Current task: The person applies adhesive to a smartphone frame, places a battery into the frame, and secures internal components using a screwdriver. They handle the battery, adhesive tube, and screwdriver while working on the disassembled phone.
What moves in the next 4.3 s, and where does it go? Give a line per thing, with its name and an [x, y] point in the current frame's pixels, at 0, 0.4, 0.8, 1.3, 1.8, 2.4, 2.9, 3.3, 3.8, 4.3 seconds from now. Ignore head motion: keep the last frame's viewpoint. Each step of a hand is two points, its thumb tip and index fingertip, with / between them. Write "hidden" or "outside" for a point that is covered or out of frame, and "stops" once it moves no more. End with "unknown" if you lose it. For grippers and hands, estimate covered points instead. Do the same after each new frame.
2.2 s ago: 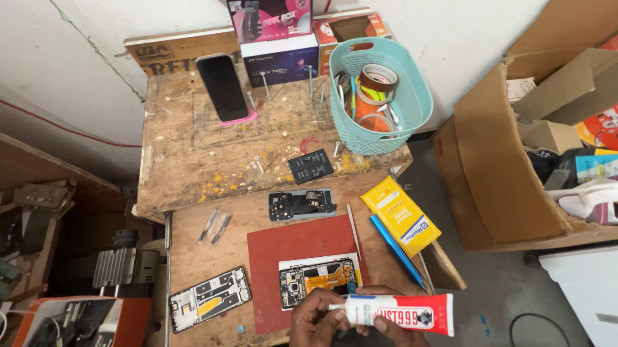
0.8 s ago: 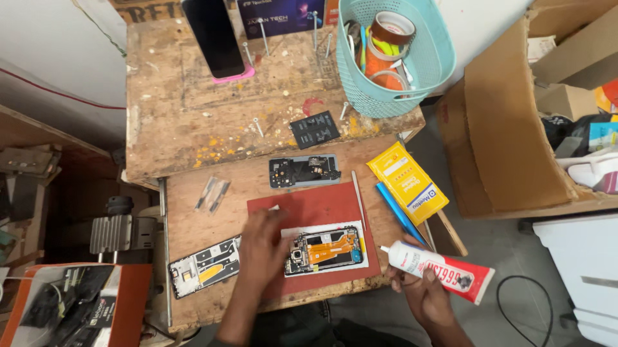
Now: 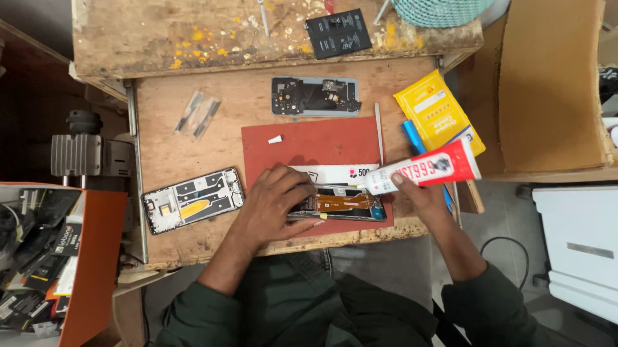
red and white adhesive tube: [423, 169] [417, 164] [413, 175] [406, 177] [400, 177] [389, 173] [401, 171] [414, 170] [425, 169] [463, 147]
phone frame with wide orange flex cable: [338, 203] [335, 199] [333, 200] [330, 199] [329, 199] [328, 198] [327, 198] [326, 198] [329, 197] [327, 187]
left hand: [317, 223]/[311, 192] [319, 218]/[310, 185] [321, 219]/[310, 183] [318, 218]/[309, 183] [318, 218]/[308, 183] [316, 218]/[308, 183] [317, 218]/[307, 184] [316, 218]/[306, 184] [318, 217]/[308, 184] [315, 216]/[309, 177]
right hand: [397, 176]/[397, 170] [388, 174]/[389, 166] [381, 183]/[381, 170] [372, 183]/[371, 169] [366, 184]/[364, 169] [357, 183]/[354, 167] [367, 181]/[363, 169] [381, 179]/[378, 168] [393, 180]/[395, 172] [460, 149]/[436, 136]

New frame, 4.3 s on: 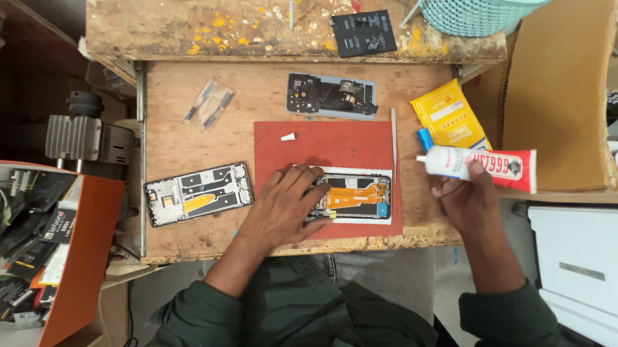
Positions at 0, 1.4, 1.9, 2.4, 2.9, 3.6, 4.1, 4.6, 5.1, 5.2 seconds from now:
red and white adhesive tube: [480, 166] [266, 186] [269, 190] [265, 191] [266, 193] [266, 195] [266, 195] [265, 193] [275, 199] [285, 200]
small white tube cap: [288, 137] [293, 150] [291, 154] [294, 166] [296, 170] [310, 173] [310, 173] [304, 170] [300, 190] [305, 185]
phone frame with wide orange flex cable: [346, 197] [310, 192] stops
left hand: [328, 225]/[325, 185] [294, 198]/[280, 163] [297, 202]/[283, 166] [298, 205]/[281, 168] [299, 210]/[277, 168] [301, 214]/[283, 169] [301, 215]/[284, 170] [297, 212]/[276, 164] [306, 219]/[282, 170] [307, 219]/[288, 170]
right hand: [477, 167]/[451, 153] [291, 140]/[285, 129] [292, 143]/[285, 131] [296, 159]/[298, 149] [326, 163]/[304, 157] [320, 174]/[312, 161] [321, 174]/[314, 163] [334, 173]/[312, 165] [310, 189]/[316, 184] [311, 183]/[327, 188]

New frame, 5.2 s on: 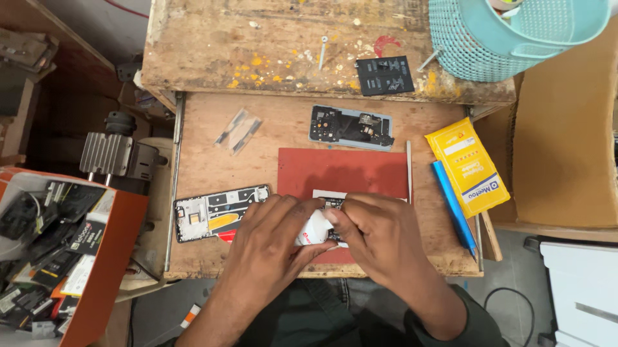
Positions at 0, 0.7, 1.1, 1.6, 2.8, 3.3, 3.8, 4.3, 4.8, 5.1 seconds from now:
red and white adhesive tube: [312, 229] [284, 179] stops
small white tube cap: [328, 216] [330, 191] stops
phone frame with wide orange flex cable: [335, 208] [368, 225] [361, 243] [366, 261] stops
metal tweezers: [409, 170] [418, 175] [425, 160] [394, 205] [390, 210] [392, 209] [396, 210] [394, 212] stops
left hand: [329, 248]/[315, 201] [342, 253]/[340, 201] [333, 268]/[337, 223] [319, 253]/[338, 236] [326, 255]/[349, 242] [321, 253]/[352, 239] stops
right hand: [332, 213]/[347, 219] [415, 188]/[423, 182] [428, 176]/[431, 176] [381, 225]/[381, 211] [376, 231]/[374, 223] [377, 231]/[376, 224] [380, 232]/[379, 224] [378, 234]/[377, 226] stops

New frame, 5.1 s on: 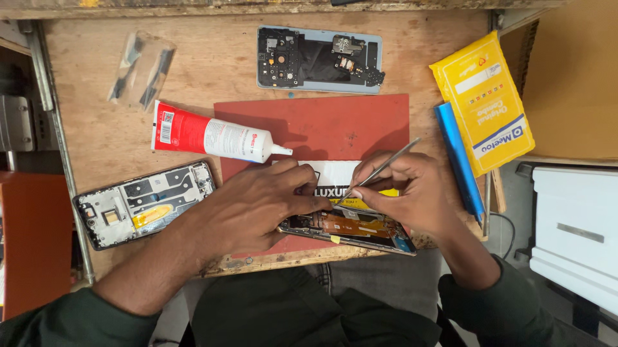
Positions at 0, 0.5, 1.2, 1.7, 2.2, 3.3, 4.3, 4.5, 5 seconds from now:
metal tweezers: [380, 169] [383, 167] [391, 167] [397, 166] [401, 167] [413, 171] [425, 172] [426, 173] [431, 139]
right hand: [359, 194]/[360, 181] [359, 192]/[363, 180] [368, 195]/[369, 179] [372, 195]/[374, 180] [377, 195]/[379, 181] [387, 196]/[392, 187] [396, 201]/[403, 190] [397, 201]/[403, 191] [419, 176]/[409, 134]

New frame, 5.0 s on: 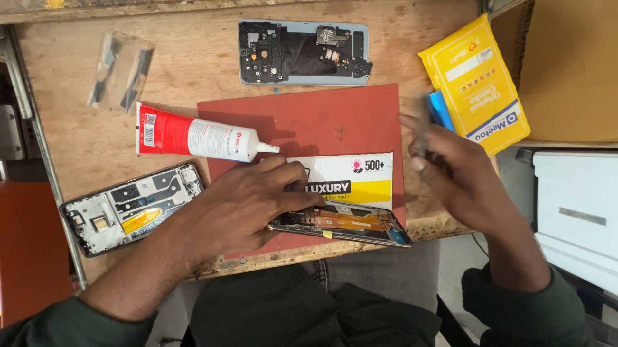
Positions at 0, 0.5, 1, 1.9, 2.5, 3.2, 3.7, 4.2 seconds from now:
red and white adhesive tube: [196, 137] [196, 137] [196, 137] [196, 137] [196, 137] [196, 137] [197, 128] [231, 122]
phone frame with wide orange flex cable: [340, 222] [340, 223] [338, 208] [332, 188] stops
metal tweezers: [422, 130] [379, 138] [397, 135] stops
small clear plastic bag with strips: [121, 72] [121, 72] [121, 72] [121, 72] [121, 72] [121, 72] [123, 55] [167, 130]
left hand: [277, 222]/[319, 198] [277, 219]/[318, 201] [277, 203]/[311, 169] [240, 267]/[244, 237] [217, 275]/[187, 259] [114, 223]/[78, 195] [145, 81]/[116, 73] [144, 144]/[155, 143]
right hand: [413, 168]/[402, 126] [400, 175]/[399, 146] [372, 240]/[381, 163] [423, 214]/[431, 215] [401, 221]/[406, 219] [383, 227]/[386, 200] [238, 149]/[223, 101] [291, 177]/[286, 123]

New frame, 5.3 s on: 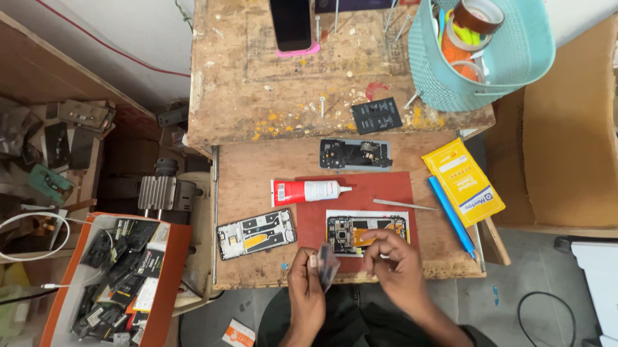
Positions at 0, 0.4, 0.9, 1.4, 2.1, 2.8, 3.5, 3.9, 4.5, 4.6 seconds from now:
small clear plastic bag with strips: [327, 265] [351, 276] [356, 285] [365, 262] [357, 277] [351, 282] [351, 293] [349, 275] [348, 266] [349, 266]
left hand: [312, 257]/[323, 262] [342, 268]/[336, 270] [340, 277]/[341, 274] [367, 290]/[363, 275] [337, 265]/[337, 270] [369, 291]/[352, 276] [337, 285]/[336, 277] [325, 260]/[339, 270] [327, 255]/[326, 256] [325, 255]/[326, 256]
right hand: [369, 255]/[360, 232] [352, 279]/[346, 262] [369, 286]/[362, 250] [371, 274]/[367, 254] [373, 270]/[374, 246] [371, 293]/[366, 272] [369, 280]/[366, 265] [369, 264]/[364, 251] [370, 263]/[379, 250] [370, 263]/[380, 252]

